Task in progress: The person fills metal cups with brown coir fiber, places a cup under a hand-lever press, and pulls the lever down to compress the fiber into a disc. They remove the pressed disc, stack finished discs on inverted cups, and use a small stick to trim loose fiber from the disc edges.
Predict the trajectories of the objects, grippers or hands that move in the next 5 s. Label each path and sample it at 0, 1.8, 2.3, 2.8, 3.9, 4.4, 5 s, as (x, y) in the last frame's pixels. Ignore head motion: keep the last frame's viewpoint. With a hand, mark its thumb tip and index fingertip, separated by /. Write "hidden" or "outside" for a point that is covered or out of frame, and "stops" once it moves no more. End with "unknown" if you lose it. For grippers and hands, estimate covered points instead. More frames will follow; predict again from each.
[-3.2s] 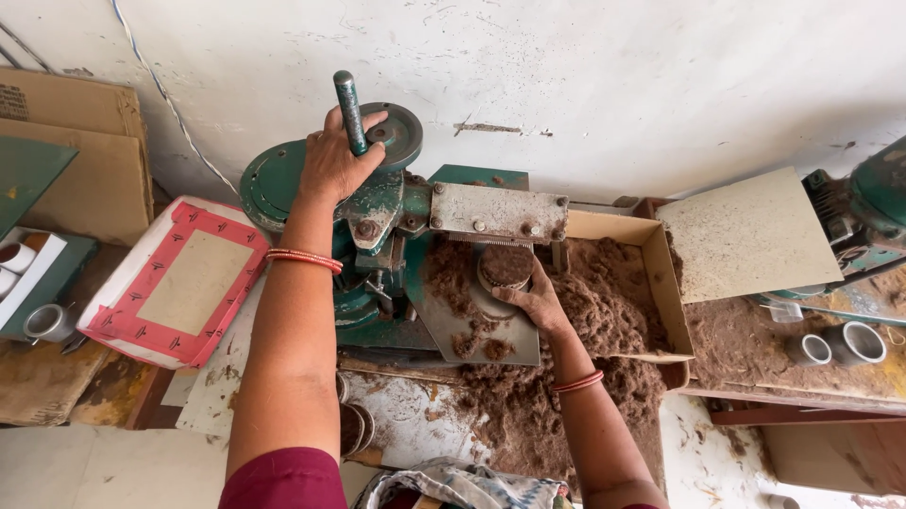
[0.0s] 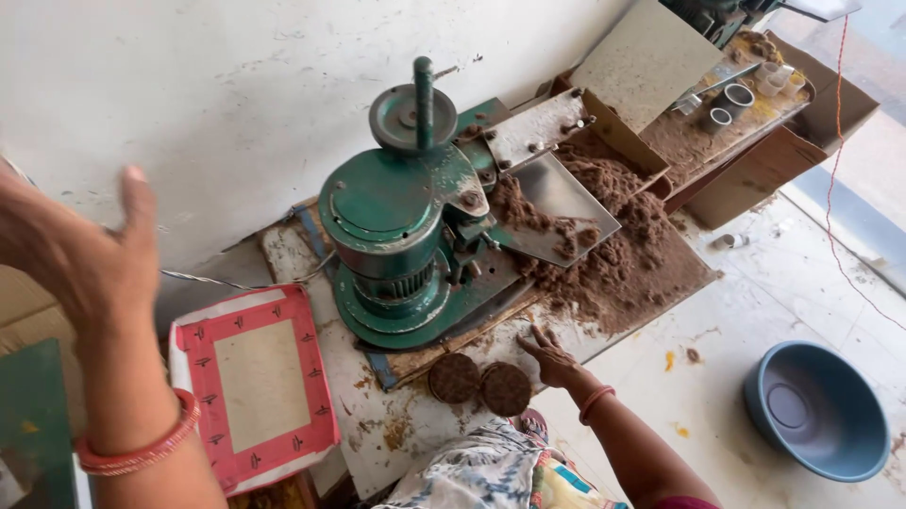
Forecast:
green-handled brush with yellow bristles: hidden hidden hidden hidden (482, 233) (535, 162) (531, 205)
left hand: (127, 195)/(1, 161) (563, 315)/(579, 307) unknown
right hand: (555, 371)/(516, 337) (570, 325)/(562, 301) (520, 243)/(515, 238) (556, 243)/(549, 251) (517, 254)/(503, 237) (553, 176)/(546, 168) (572, 212)/(564, 225)

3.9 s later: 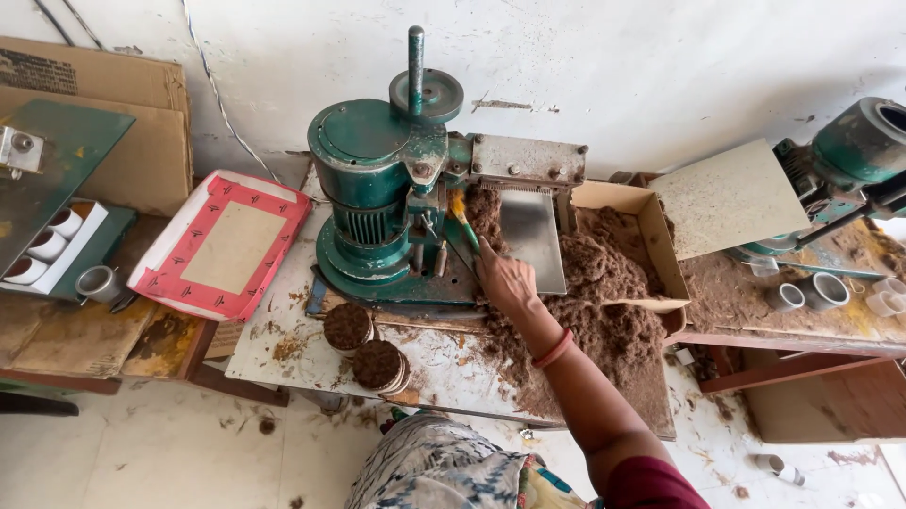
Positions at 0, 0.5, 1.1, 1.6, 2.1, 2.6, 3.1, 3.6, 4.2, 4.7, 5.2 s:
green-handled brush with yellow bristles: (464, 222) (563, 205) (503, 213) (533, 214) (580, 228) hidden hidden hidden hidden hidden hidden
small thin trimming stick: hidden hidden hidden hidden hidden hidden hidden (474, 315) (551, 352) (598, 350) (606, 322)
white cup of brown fiber: (378, 365) (378, 365) (378, 365) (378, 365) (378, 365) (378, 365) (378, 365) (387, 359) (518, 347) (573, 347) (601, 354)
right hand: (481, 258)/(482, 240) (571, 226)/(572, 218) (536, 241)/(526, 252) (558, 249)/(547, 256) (606, 264)/(593, 272) (510, 277)/(511, 273) (441, 264)/(444, 245) (485, 350)/(481, 335) (563, 380)/(565, 356) (615, 371)/(612, 346) (612, 343)/(608, 325)

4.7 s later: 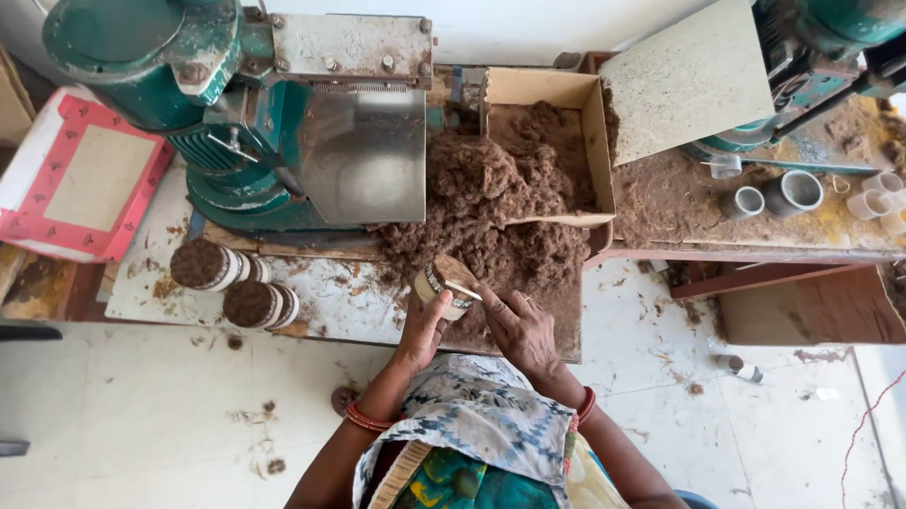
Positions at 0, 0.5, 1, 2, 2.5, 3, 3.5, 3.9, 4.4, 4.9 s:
small thin trimming stick: (466, 291) (501, 251) (428, 286) (447, 246) (456, 269) (448, 278) (453, 280) (482, 252) (489, 255) (461, 253)
white cup of brown fiber: (447, 286) (461, 297) (413, 276) (437, 289) (437, 275) (432, 272) (433, 267) (444, 282) (468, 308) (454, 310)
left hand: (444, 295)/(442, 270) (455, 309)/(450, 267) (412, 290)/(401, 254) (429, 302)/(436, 259) (434, 289)/(436, 253) (426, 280)/(430, 249) (428, 278)/(426, 246) (435, 293)/(441, 256) (451, 320)/(461, 273) (443, 318)/(457, 278)
right hand: (487, 313)/(480, 285) (506, 276)/(505, 254) (450, 301)/(438, 274) (478, 278)/(470, 250) (472, 279)/(468, 248) (467, 290)/(457, 260) (479, 290)/(474, 262) (491, 280)/(491, 251) (493, 286)/(495, 252) (478, 286)/(481, 252)

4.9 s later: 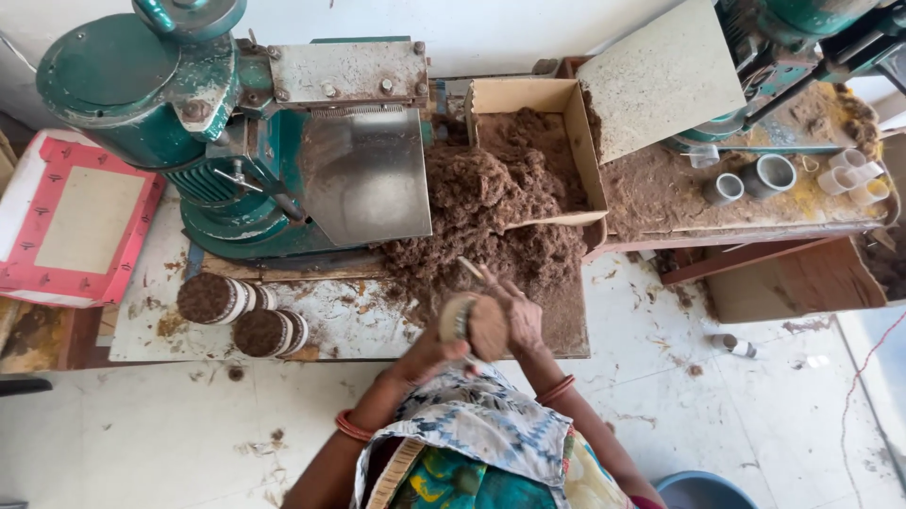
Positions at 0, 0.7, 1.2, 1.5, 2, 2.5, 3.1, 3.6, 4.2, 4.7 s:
small thin trimming stick: (473, 270) (527, 304) (489, 291) (455, 287) (488, 289) (518, 264) (511, 262) (509, 263) (490, 259) (480, 262)
white cup of brown fiber: (474, 327) (378, 201) stops
white cup of brown fiber: (262, 332) (262, 332) (282, 326) (418, 309) (466, 275) (487, 287) (472, 271) (501, 305) (485, 306) (472, 295)
left hand: (464, 335)/(472, 295) (360, 269)/(284, 245) (317, 326)/(253, 323) (427, 334)/(399, 279) (474, 296)/(457, 257) (489, 321)/(483, 272) (474, 298)/(466, 257) (488, 325)/(488, 272) (479, 321)/(481, 278) (472, 312)/(474, 274)
right hand: (490, 302)/(493, 269) (523, 323)/(530, 301) (491, 315)/(494, 290) (471, 311)/(467, 281) (504, 311)/(502, 278) (525, 293)/(528, 269) (518, 295)/(519, 266) (520, 293)/(516, 261) (506, 293)/(505, 261) (499, 294)/(497, 258)

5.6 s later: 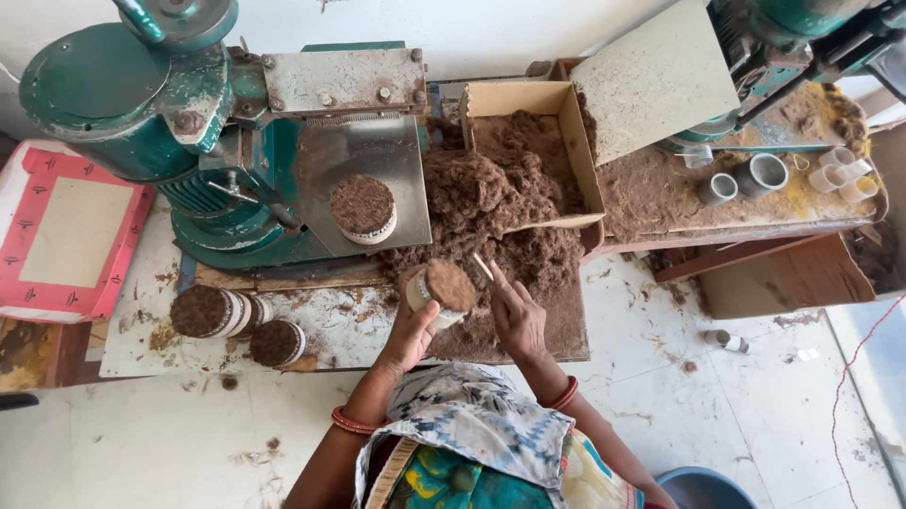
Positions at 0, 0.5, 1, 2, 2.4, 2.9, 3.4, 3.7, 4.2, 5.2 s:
small thin trimming stick: (484, 269) (463, 260) (467, 287) (505, 298) (457, 293) (476, 292) (465, 285) (493, 258) (462, 258) (491, 255)
white cup of brown fiber: (442, 291) (454, 315) (451, 303) (350, 198) stops
white cup of brown fiber: (278, 344) (278, 344) (278, 344) (274, 345) (369, 324) (444, 280) (448, 289) (450, 285) (453, 311) (453, 302)
left hand: (437, 309)/(433, 268) (451, 323)/(455, 282) (451, 314)/(456, 287) (307, 348)/(240, 352) (391, 344)/(351, 305) (449, 295)/(437, 256) (454, 309)/(441, 268) (461, 320)/(453, 273) (457, 327)/(456, 278) (452, 320)/(449, 275)
right hand: (494, 295)/(492, 266) (492, 287)/(485, 257) (488, 299)/(475, 271) (500, 317)/(507, 292) (468, 318)/(467, 288) (488, 317)/(485, 285) (478, 308)/(473, 275) (501, 297)/(503, 264) (489, 290)/(483, 258) (494, 282)/(497, 255)

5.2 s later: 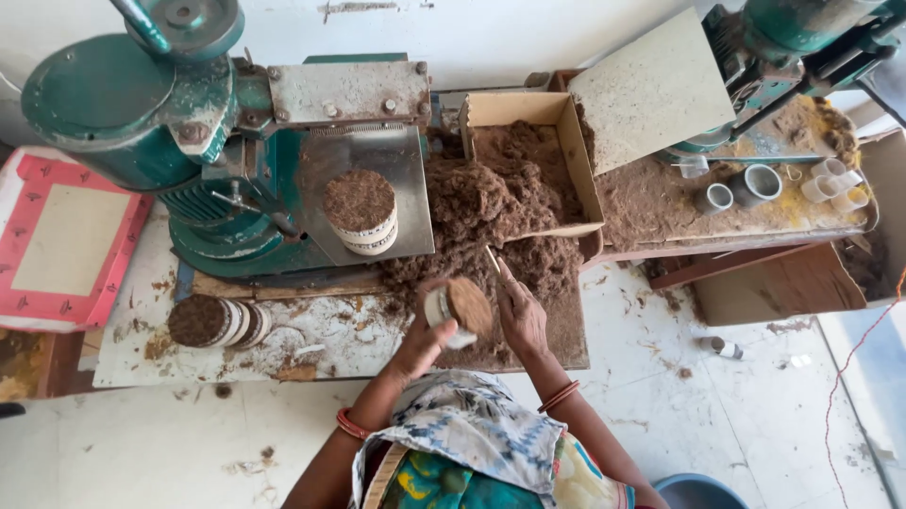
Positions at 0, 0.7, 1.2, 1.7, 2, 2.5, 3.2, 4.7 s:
small thin trimming stick: (494, 262) (485, 304) (478, 258) (456, 299) (480, 270) (459, 263) (512, 292) (484, 292)
white cup of brown fiber: (459, 310) (441, 289) (487, 334) (441, 304) (451, 308) (464, 333) (401, 206) (401, 206)
white cup of brown fiber: (200, 321) (200, 321) (200, 321) (200, 321) (200, 321) (200, 321) (200, 321) (451, 283)
left hand: (457, 328)/(454, 282) (447, 309)/(436, 271) (466, 345)/(468, 293) (442, 318)/(438, 283) (455, 333)/(451, 284) (464, 349)/(466, 296) (406, 249)/(344, 217) (462, 304)/(446, 263)
right hand: (497, 289)/(500, 262) (491, 317)/(491, 287) (490, 297)/(487, 276) (471, 317)/(463, 284) (484, 303)/(490, 270) (480, 294)/(475, 264) (507, 314)/(514, 287) (494, 319)/(491, 286)

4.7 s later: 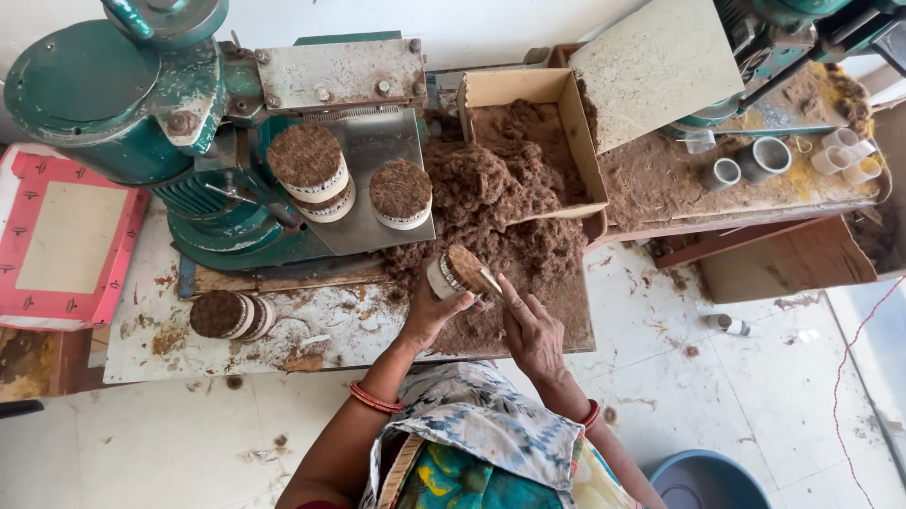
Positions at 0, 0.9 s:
small thin trimming stick: (491, 281) (470, 291)

